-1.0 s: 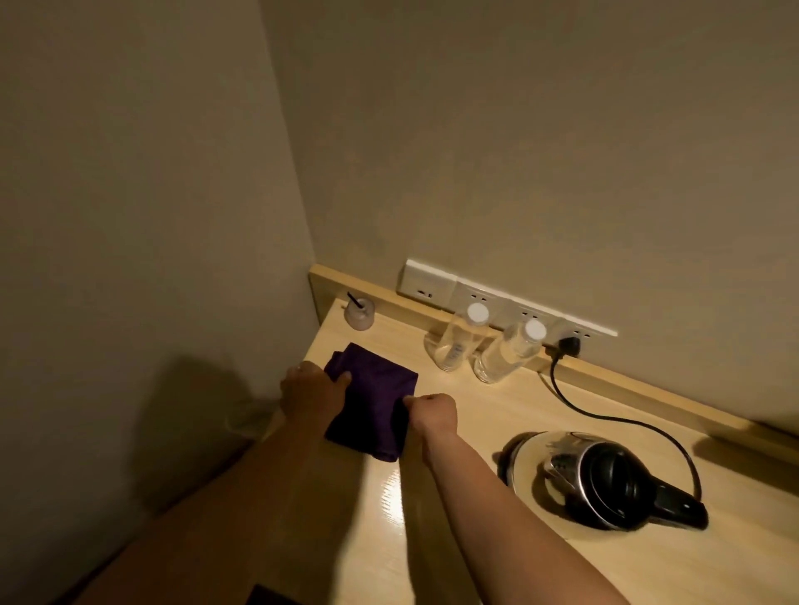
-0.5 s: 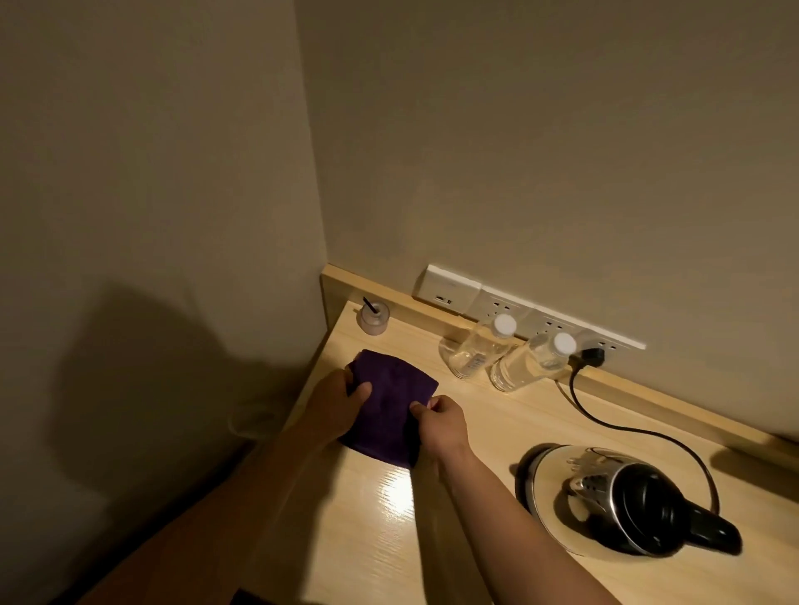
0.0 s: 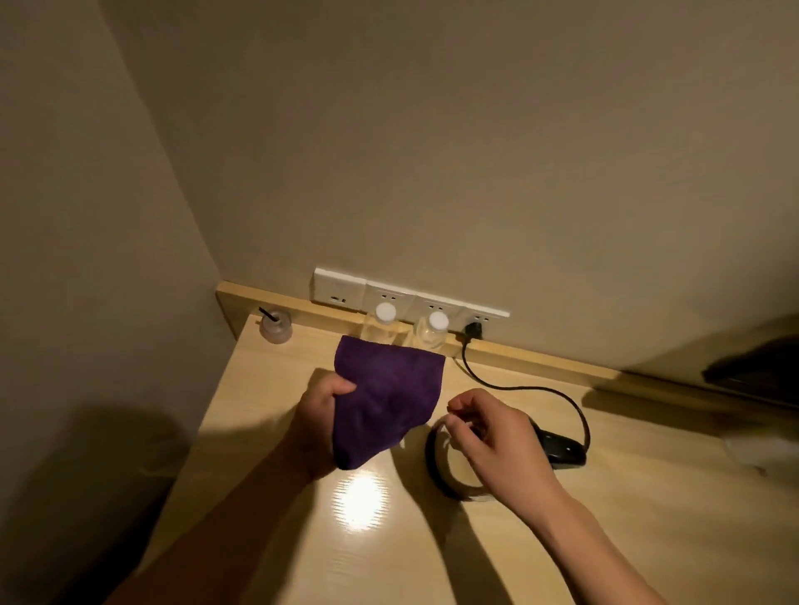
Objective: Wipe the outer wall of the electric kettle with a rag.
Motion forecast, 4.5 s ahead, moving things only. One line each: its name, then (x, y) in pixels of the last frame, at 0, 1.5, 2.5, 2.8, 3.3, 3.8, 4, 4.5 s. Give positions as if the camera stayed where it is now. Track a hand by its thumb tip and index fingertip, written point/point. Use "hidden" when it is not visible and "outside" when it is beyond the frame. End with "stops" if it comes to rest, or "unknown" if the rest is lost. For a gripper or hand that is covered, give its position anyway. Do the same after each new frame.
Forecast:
purple rag: (385, 397) (497, 392) (455, 407) (465, 417) (452, 428) (467, 403) (455, 430) (460, 427)
steel electric kettle with black lid and handle: (481, 459) (505, 446) (506, 452) (514, 455) (516, 454) (511, 451) stops
left hand: (360, 385)/(391, 378) (494, 391)/(498, 404) (457, 404)/(469, 403) (486, 429)/(492, 414) (458, 429)/(475, 425) (470, 403)/(474, 406) (463, 434)/(479, 428) (469, 433)/(478, 425)
right hand: (445, 417)/(443, 408) (516, 476)/(523, 400) (502, 463)/(526, 426) (523, 468)/(506, 404) (521, 456)/(516, 406) (517, 456)/(517, 406) (523, 456)/(514, 399) (521, 453)/(515, 396)

